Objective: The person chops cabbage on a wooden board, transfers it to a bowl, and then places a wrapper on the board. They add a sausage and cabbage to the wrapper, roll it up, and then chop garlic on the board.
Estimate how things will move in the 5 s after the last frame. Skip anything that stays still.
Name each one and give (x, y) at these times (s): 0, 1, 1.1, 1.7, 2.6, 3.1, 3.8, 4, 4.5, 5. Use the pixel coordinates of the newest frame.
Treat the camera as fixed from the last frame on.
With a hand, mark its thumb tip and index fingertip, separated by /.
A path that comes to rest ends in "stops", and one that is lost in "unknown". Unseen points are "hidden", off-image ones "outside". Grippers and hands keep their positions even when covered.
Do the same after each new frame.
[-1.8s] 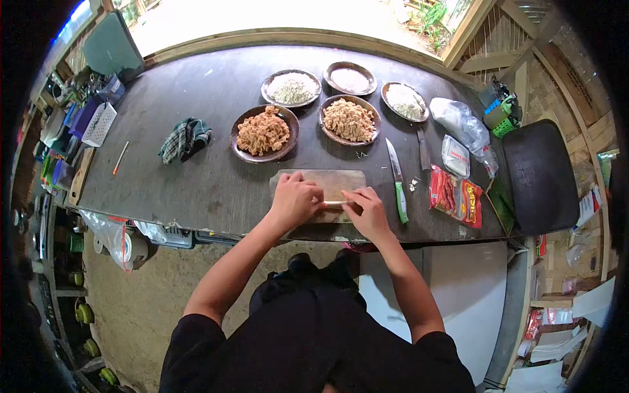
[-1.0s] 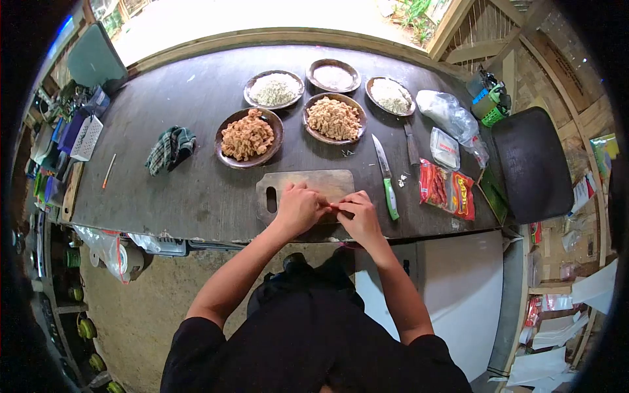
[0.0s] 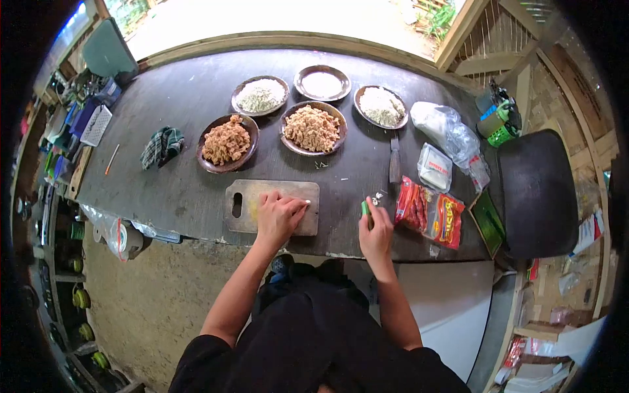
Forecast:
green-handled kitchen knife: (364, 200) (286, 221) (283, 227) (275, 223) (277, 225) (278, 224) (279, 223) (276, 225) (280, 225) (276, 220)
thin white vegetable piece: (307, 202) (270, 201) (270, 200) (260, 202) stops
left hand: (306, 208)/(305, 204) (269, 205)/(266, 203) stops
right hand: (365, 215)/(371, 195) (303, 254)/(299, 231) (298, 259)/(294, 236) (283, 254)/(283, 231) (287, 255)/(285, 232) (287, 251)/(285, 228) (287, 249)/(286, 228) (286, 255)/(284, 233) (289, 255)/(289, 232) (286, 251)/(284, 229)

